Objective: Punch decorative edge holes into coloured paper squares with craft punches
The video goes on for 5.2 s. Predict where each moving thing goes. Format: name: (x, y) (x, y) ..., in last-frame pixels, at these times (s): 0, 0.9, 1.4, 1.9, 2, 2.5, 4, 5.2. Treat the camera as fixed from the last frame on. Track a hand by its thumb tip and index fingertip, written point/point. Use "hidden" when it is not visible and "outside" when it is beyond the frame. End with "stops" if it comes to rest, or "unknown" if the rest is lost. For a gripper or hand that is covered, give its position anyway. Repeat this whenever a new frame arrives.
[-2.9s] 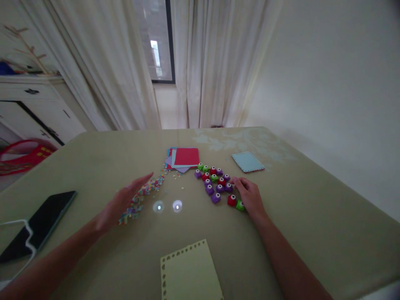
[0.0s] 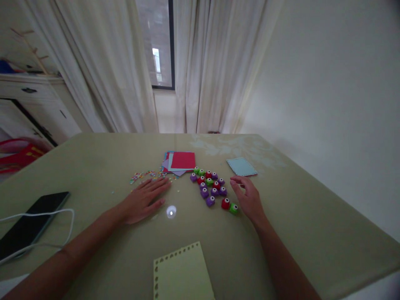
yellow paper square with punched edges: (182, 277) (182, 277) (182, 277) (182, 277) (182, 277) (182, 277) (182, 277) (190, 275)
green craft punch: (234, 208) (234, 208) hidden hidden hidden hidden (168, 193) (157, 188)
bunch of colourful craft punches: (208, 183) (208, 183) (213, 188) (213, 190) (213, 190) (209, 198) (147, 189) (136, 188)
pile of colourful paper confetti: (149, 179) (148, 181) (123, 187) stops
left hand: (161, 199)/(169, 182) (163, 190)/(165, 174) (211, 175)/(210, 165) (213, 184)/(214, 175) (214, 185)/(215, 176) (216, 207)/(212, 185) (170, 197)/(170, 177) (189, 295)/(204, 245)
right hand: (232, 180)/(230, 180) (223, 185)/(222, 179) (217, 186)/(220, 176) (212, 183)/(216, 172) (211, 179)/(212, 170) (204, 178)/(199, 176) (210, 182)/(217, 172) (167, 182)/(176, 172)

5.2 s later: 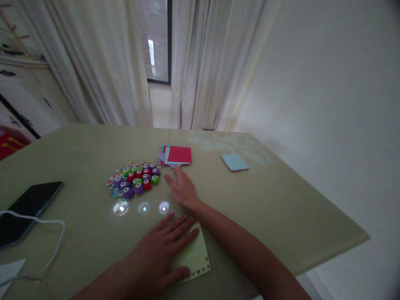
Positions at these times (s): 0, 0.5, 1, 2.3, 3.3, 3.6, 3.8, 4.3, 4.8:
yellow paper square with punched edges: (188, 253) (167, 216) (166, 211) stops
green craft punch: (155, 179) (156, 179) (164, 185) (188, 204) (192, 202) (190, 202) (192, 203) (186, 204) (183, 207)
left hand: (187, 271)/(200, 228) (166, 224)/(176, 205) (168, 224)/(175, 204) (170, 222)/(178, 205) stops
right hand: (165, 174)/(173, 164) (159, 181)/(154, 178) (161, 187)/(163, 180) (191, 211)/(186, 202) (192, 206)/(193, 202) (190, 210)/(187, 201) (190, 209)/(186, 199) (186, 211)/(183, 202) (189, 212)/(181, 204)

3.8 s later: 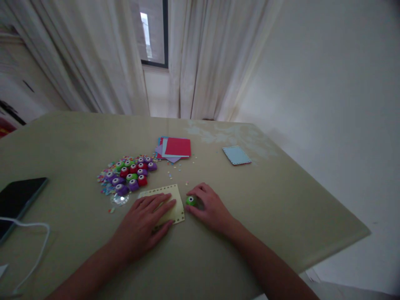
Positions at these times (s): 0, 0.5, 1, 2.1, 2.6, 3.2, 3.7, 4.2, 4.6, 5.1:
yellow paper square with punched edges: (164, 206) (164, 205) (165, 205) (166, 204) (159, 206) (159, 206) (163, 210) (159, 213) (159, 202) (164, 211)
green craft punch: (191, 201) (186, 202) (182, 205) (182, 206) (182, 206) (181, 207) (199, 163) stops
red craft punch: (142, 180) (142, 180) (142, 180) (142, 180) (142, 180) (142, 180) (142, 180) (146, 188) (175, 212) (189, 198)
left hand: (168, 219)/(176, 202) (169, 219)/(176, 201) (168, 219)/(177, 201) (176, 202)/(184, 188) (203, 173)/(213, 174) (181, 186)/(186, 181) (164, 202)/(169, 190) (147, 186)/(148, 183) (173, 212)/(173, 202) (171, 219)/(173, 195)
right hand: (189, 207)/(185, 195) (186, 209)/(182, 199) (188, 210)/(179, 202) (178, 204)/(189, 200) unknown

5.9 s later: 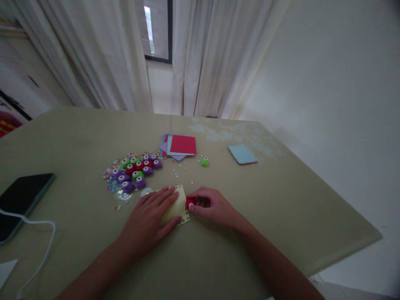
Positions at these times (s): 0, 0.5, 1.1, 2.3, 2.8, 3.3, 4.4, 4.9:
yellow paper square with punched edges: (171, 208) (172, 207) (171, 208) (163, 206) (163, 206) (163, 206) (177, 212) (175, 207)
red craft punch: (191, 203) (186, 204) (185, 205) hidden hidden hidden (200, 185) (201, 184)
left hand: (177, 216)/(179, 194) (178, 216)/(178, 192) (178, 217)/(180, 192) (193, 186)/(201, 172) (213, 185)/(221, 177) (199, 181)/(207, 176) (168, 210)/(176, 195) (167, 205)/(171, 193)

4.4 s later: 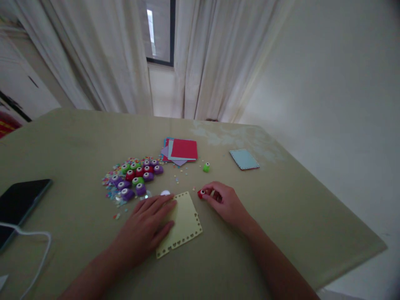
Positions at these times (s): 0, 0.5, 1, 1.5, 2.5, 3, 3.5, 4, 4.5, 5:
yellow paper square with punched edges: (178, 222) (177, 215) (177, 209) (182, 210) (181, 212) (176, 212) stops
red craft punch: (202, 193) (203, 192) (203, 192) (203, 192) (203, 192) (203, 192) (201, 194) (204, 190) (204, 178) (204, 178)
purple craft punch: (141, 189) (141, 189) (141, 189) (141, 189) (141, 189) (141, 189) (141, 189) (141, 189) (140, 191) (180, 220)
left hand: (169, 219)/(177, 202) (167, 214)/(172, 201) (166, 207)/(165, 197) (168, 209)/(167, 200) (164, 214)/(163, 202) (165, 213)/(166, 194) (176, 234)/(193, 216) (175, 239)/(194, 221) (143, 196)/(149, 187) (171, 234)/(184, 216)
right hand: (203, 198)/(200, 193) (197, 220)/(194, 212) (195, 212)/(192, 212) (198, 212)/(199, 213) (199, 217)/(207, 216) (203, 194)/(204, 198) (198, 185)/(195, 187) (204, 193)/(202, 187) (197, 198)/(194, 189) (172, 233)/(173, 226)

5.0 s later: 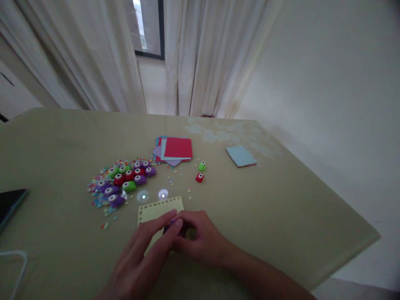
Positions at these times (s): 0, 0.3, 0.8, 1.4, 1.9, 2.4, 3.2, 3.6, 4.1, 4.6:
yellow paper square with punched edges: (161, 219) (161, 219) (169, 224) (167, 224) (166, 224) (167, 223) (167, 224) (166, 224) (165, 230) (163, 226)
purple craft punch: (174, 227) (177, 231) (195, 213) (190, 210) (189, 209) (184, 214) (184, 216) stops
left hand: (165, 242)/(178, 222) (173, 243)/(175, 214) (171, 237)/(172, 207) (171, 234)/(171, 206) (171, 234)/(171, 207) (171, 237)/(173, 205) (171, 236)/(174, 205) (172, 236)/(175, 205) (176, 235)/(179, 205) (178, 235)/(181, 207)
right hand: (165, 242)/(166, 233) (173, 249)/(173, 234) (193, 221)/(190, 212) (190, 210)/(185, 207) (190, 208)/(184, 206) (185, 213)/(182, 210) (183, 215)/(182, 213) (183, 214)/(184, 209) (177, 217)/(195, 212) (172, 221)/(196, 215)

